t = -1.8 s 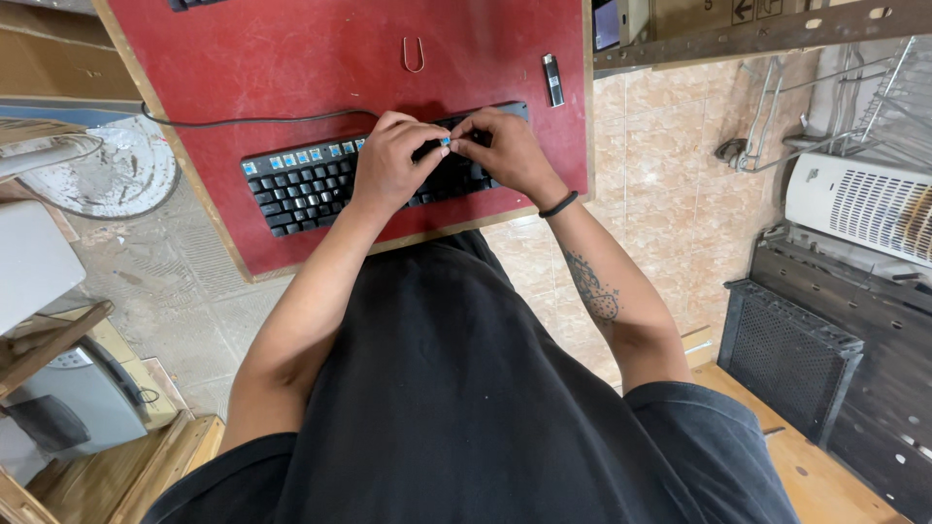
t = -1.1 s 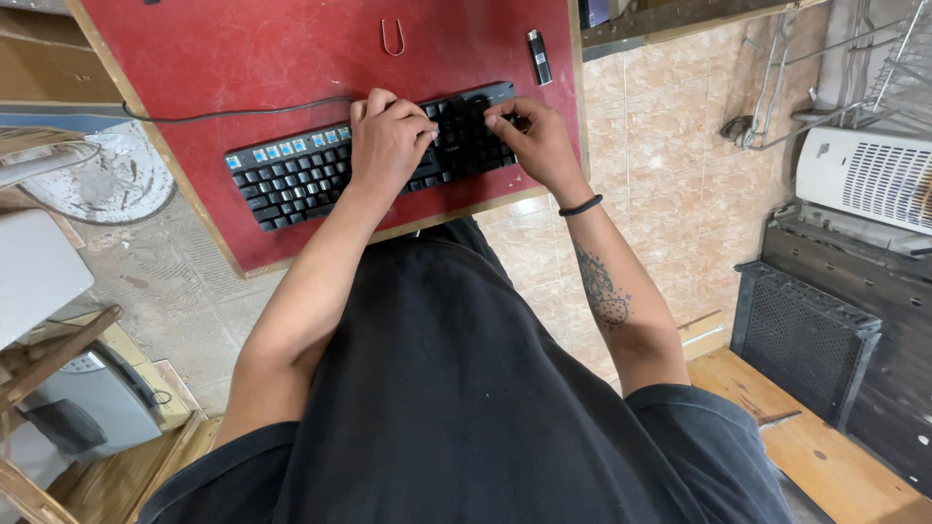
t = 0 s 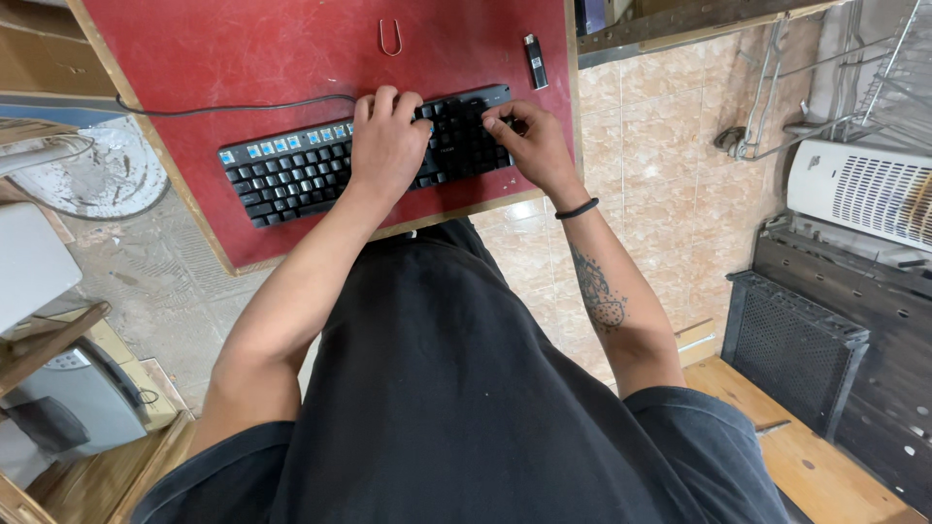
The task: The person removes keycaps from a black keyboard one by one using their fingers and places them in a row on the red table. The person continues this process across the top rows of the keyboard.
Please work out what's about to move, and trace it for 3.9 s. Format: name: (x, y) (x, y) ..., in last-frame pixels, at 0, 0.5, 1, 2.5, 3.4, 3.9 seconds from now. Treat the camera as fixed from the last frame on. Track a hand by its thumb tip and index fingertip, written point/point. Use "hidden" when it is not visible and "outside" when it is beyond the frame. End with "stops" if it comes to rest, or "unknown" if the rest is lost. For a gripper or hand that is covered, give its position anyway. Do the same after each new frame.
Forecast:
left hand: (419, 122)/(421, 131) (417, 115)/(416, 131) (427, 125)/(416, 134) (420, 112)/(427, 111) (418, 119)/(415, 125) (433, 145)/(423, 136)
right hand: (487, 120)/(484, 119) (485, 120)/(482, 119) (484, 122)/(481, 121) (479, 128)/(478, 124) (501, 109)/(478, 85) (494, 113)/(478, 93)

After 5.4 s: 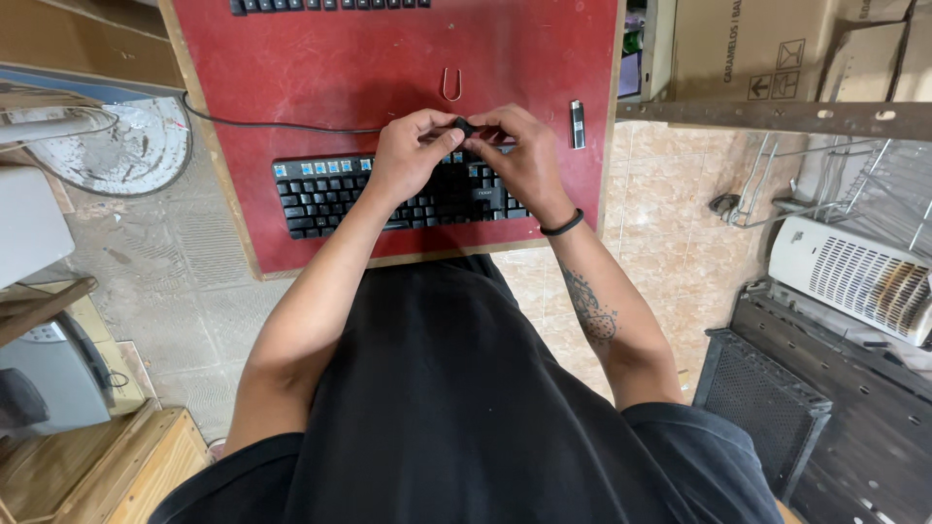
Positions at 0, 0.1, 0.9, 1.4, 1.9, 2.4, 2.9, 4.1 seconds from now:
black keycap: (462, 127) (460, 119) (509, 95) (521, 119) (600, 170) (597, 205) stops
left hand: (464, 131)/(459, 119) (462, 128)/(457, 114) (389, 129)/(392, 122) (392, 143)/(395, 137) (386, 150)/(389, 142) (395, 154)/(399, 147) (398, 185)/(393, 163) (432, 171)/(421, 144)
right hand: (465, 142)/(468, 118) (461, 135)/(466, 111) (508, 110)/(509, 95) (525, 127)/(522, 112) (591, 178)/(600, 164) (585, 214)/(603, 201) (527, 171)/(529, 156) (477, 162)/(477, 157)

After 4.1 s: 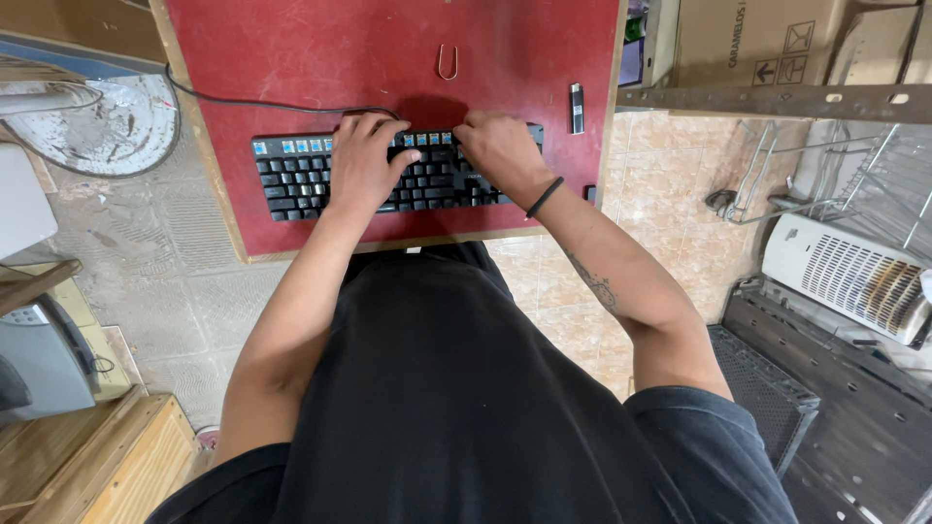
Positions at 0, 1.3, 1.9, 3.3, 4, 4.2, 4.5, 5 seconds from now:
left hand: (418, 153)/(406, 124) (462, 142)/(457, 120) (469, 140)/(463, 124) (474, 148)/(467, 129) (466, 143)/(460, 137) (469, 142)/(462, 138) (460, 141)/(459, 132) (461, 135)/(454, 136)
right hand: (464, 145)/(465, 140) (458, 147)/(460, 124) (463, 136)/(467, 122) (466, 141)/(482, 141) (530, 128)/(540, 131) stops

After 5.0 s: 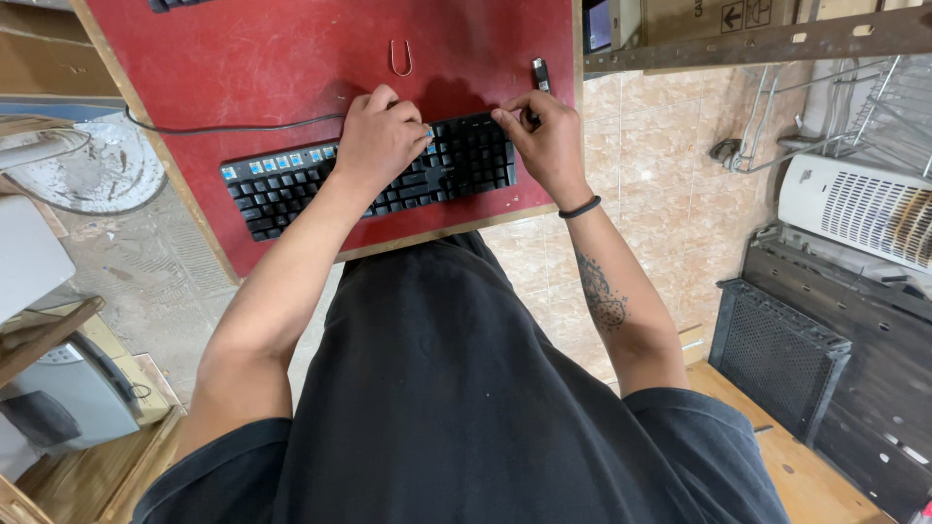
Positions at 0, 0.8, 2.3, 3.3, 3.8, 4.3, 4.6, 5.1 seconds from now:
black keycap: hidden hidden (434, 105) outside outside outside outside hidden
left hand: (430, 129)/(423, 131) (408, 126)/(418, 129) (424, 105)/(425, 88) (314, 131)/(315, 126) (310, 136)/(311, 129) (379, 142)/(378, 126) (432, 143)/(426, 125) (433, 141)/(426, 126)
right hand: (496, 113)/(505, 115) (493, 115)/(502, 119) (421, 125)/(430, 66) outside outside (443, 101)/(434, 86) (451, 145)/(444, 121) (448, 132)/(450, 124)

